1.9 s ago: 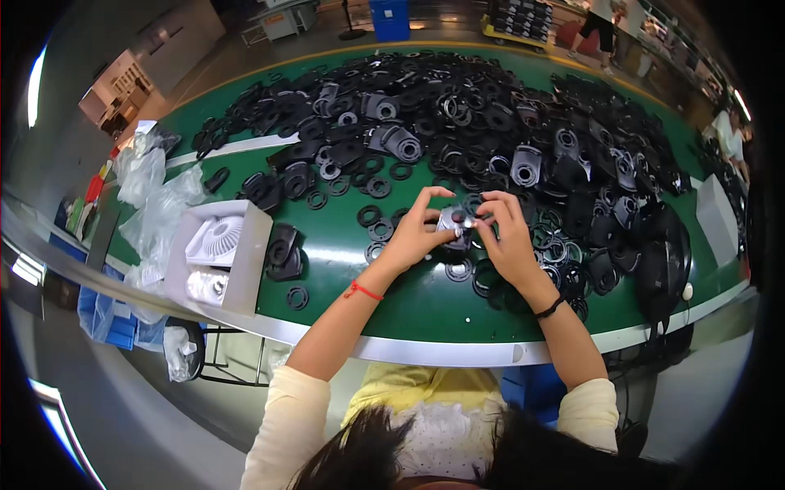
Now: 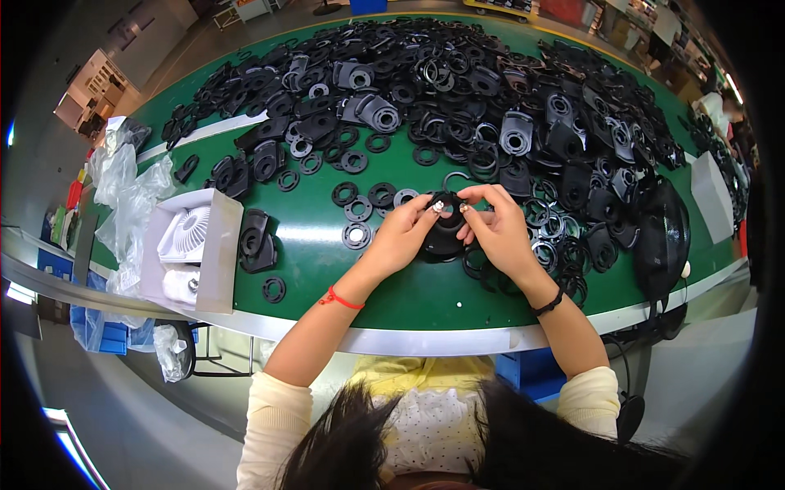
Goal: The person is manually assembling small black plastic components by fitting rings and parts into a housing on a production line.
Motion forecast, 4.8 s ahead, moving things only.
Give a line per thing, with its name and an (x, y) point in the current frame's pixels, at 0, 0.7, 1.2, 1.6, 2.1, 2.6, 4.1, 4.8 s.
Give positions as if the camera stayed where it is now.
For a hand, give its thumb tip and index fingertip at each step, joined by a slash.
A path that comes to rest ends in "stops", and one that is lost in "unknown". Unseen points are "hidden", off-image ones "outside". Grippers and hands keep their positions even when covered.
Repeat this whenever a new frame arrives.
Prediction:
black plastic housing: (443, 230) (448, 253) (438, 198) (451, 220) (462, 197) (451, 204) (606, 146) (606, 146)
black plastic housing: (253, 234) (253, 234) (253, 234) (253, 234) (253, 234) (253, 234) (392, 228) (447, 205)
thin black ring: (446, 212) (456, 241) (446, 212) (453, 236) (455, 217) (439, 214) hidden hidden
flat black washer: hidden hidden hidden hidden hidden hidden (455, 237) (456, 205)
left hand: (439, 210)/(447, 206) (447, 220)/(450, 232) (433, 197)/(428, 187) (445, 219)/(445, 198) (440, 205)/(442, 198) (423, 199)/(426, 202) (394, 255)/(399, 216) (444, 192)/(443, 207)
right hand: (465, 212)/(459, 196) (461, 216)/(460, 218) (460, 210)/(456, 216) (458, 213)/(460, 230) (464, 207)/(459, 219) (445, 225)/(443, 246) (457, 250)/(466, 220) (465, 212)/(472, 185)

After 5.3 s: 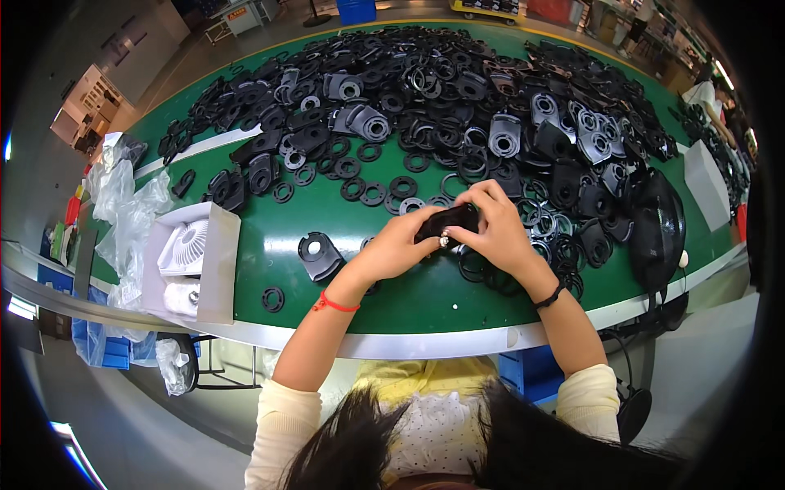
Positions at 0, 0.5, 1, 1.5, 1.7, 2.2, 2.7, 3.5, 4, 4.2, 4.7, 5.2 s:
black plastic housing: (446, 225) (455, 233) (413, 202) (419, 210) (424, 215) (441, 229) (445, 232) (449, 244) (435, 204) (448, 218) (451, 207) (445, 203)
flat black washer: (460, 218) (450, 212) (408, 188) (416, 194) (424, 202) (449, 214) hidden hidden hidden hidden hidden hidden
thin black ring: hidden hidden (459, 258) (474, 214) (476, 209) (450, 214) (450, 220) (454, 237) (439, 218) (447, 234) (449, 223) (436, 212)
left hand: (441, 243)/(446, 219) (438, 216)/(444, 201) (394, 181)/(404, 173) (402, 186)/(411, 176) (410, 190)/(420, 182) (426, 195)/(445, 191) (434, 215)/(440, 189) (444, 216)/(441, 213) (429, 195)/(424, 185) (442, 213)/(438, 193) (438, 203)/(433, 188) (422, 195)/(425, 200)
right hand: (453, 229)/(462, 192) (452, 214)/(470, 232) (457, 286)/(473, 277) (477, 204)/(476, 209) (486, 192)/(476, 201) (451, 236)/(453, 199) (450, 243)/(448, 200) (460, 214)/(463, 218) (448, 226)/(448, 223) (453, 216)/(452, 232) (460, 207)/(460, 226) (452, 214)/(449, 234)

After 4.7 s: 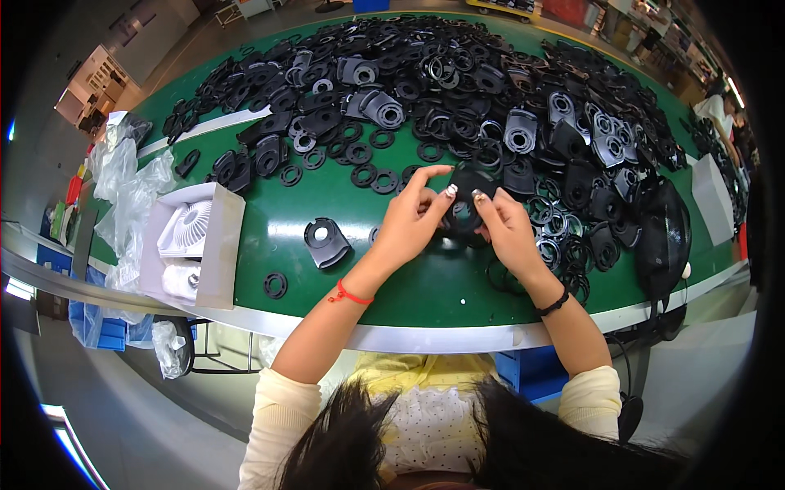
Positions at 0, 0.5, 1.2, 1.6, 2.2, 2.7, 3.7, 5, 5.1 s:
black plastic housing: (467, 200) (461, 195) (548, 147) hidden hidden hidden hidden hidden hidden
black plastic housing: (326, 243) (326, 243) (326, 243) (323, 245) (352, 263) (362, 279) (396, 283) (437, 239) (441, 232)
thin black ring: (461, 216) (449, 203) (530, 154) hidden hidden hidden hidden hidden hidden
flat black washer: hidden hidden hidden (413, 237) (441, 242) (439, 242) (440, 235) (447, 217) (447, 215)
flat black washer: hidden hidden hidden (370, 270) (388, 280) (395, 286) (429, 294) (439, 291) (439, 291)
left hand: (452, 195)/(447, 179) (436, 185)/(437, 191) (439, 195)/(437, 192) (328, 220)/(302, 194) (345, 242)/(332, 211) (361, 246)/(356, 239) (410, 264)/(387, 222) (438, 213)/(439, 207) (439, 215)/(440, 204)
right hand: (473, 201)/(472, 220) (465, 207)/(460, 227) (546, 155)/(537, 181) (473, 232)/(476, 211) (440, 264)/(450, 248) (439, 260)/(448, 245) (435, 257)/(445, 239) (444, 239)/(449, 224) (447, 237)/(448, 220)

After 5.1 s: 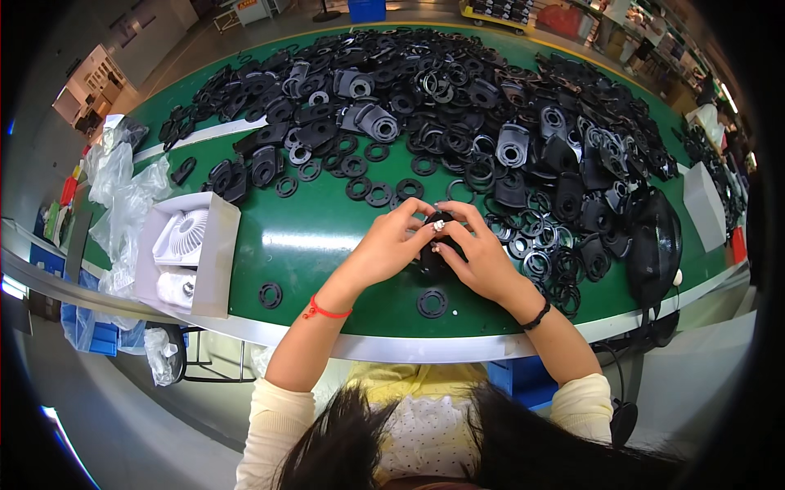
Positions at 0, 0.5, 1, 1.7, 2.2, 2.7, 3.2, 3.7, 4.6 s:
black plastic housing: (434, 245) (403, 208) (416, 213) (418, 216) (413, 211) (416, 213) (439, 234) (447, 237) (447, 258)
flat black washer: (439, 228) (403, 192) (414, 198) (419, 200) (413, 196) (414, 198) (443, 222) hidden hidden
thin black ring: hidden (457, 240) (458, 241) (458, 237) (459, 232) (463, 234) (447, 223) (452, 228) (456, 247)
left hand: (432, 228)/(433, 217) (392, 185)/(396, 177) (404, 193)/(410, 185) (410, 193)/(416, 193) (403, 189)/(406, 187) (408, 192)/(407, 189) (427, 207)/(437, 211) (435, 218)/(443, 212) (443, 228)/(444, 224)
right hand: (439, 249)/(440, 233) (451, 247)/(456, 220) (447, 257)/(454, 227) (453, 251)/(456, 222) (453, 250)/(455, 219) (455, 247)/(459, 215) (447, 245)/(466, 217) (444, 246)/(459, 203) (461, 222)/(465, 226)

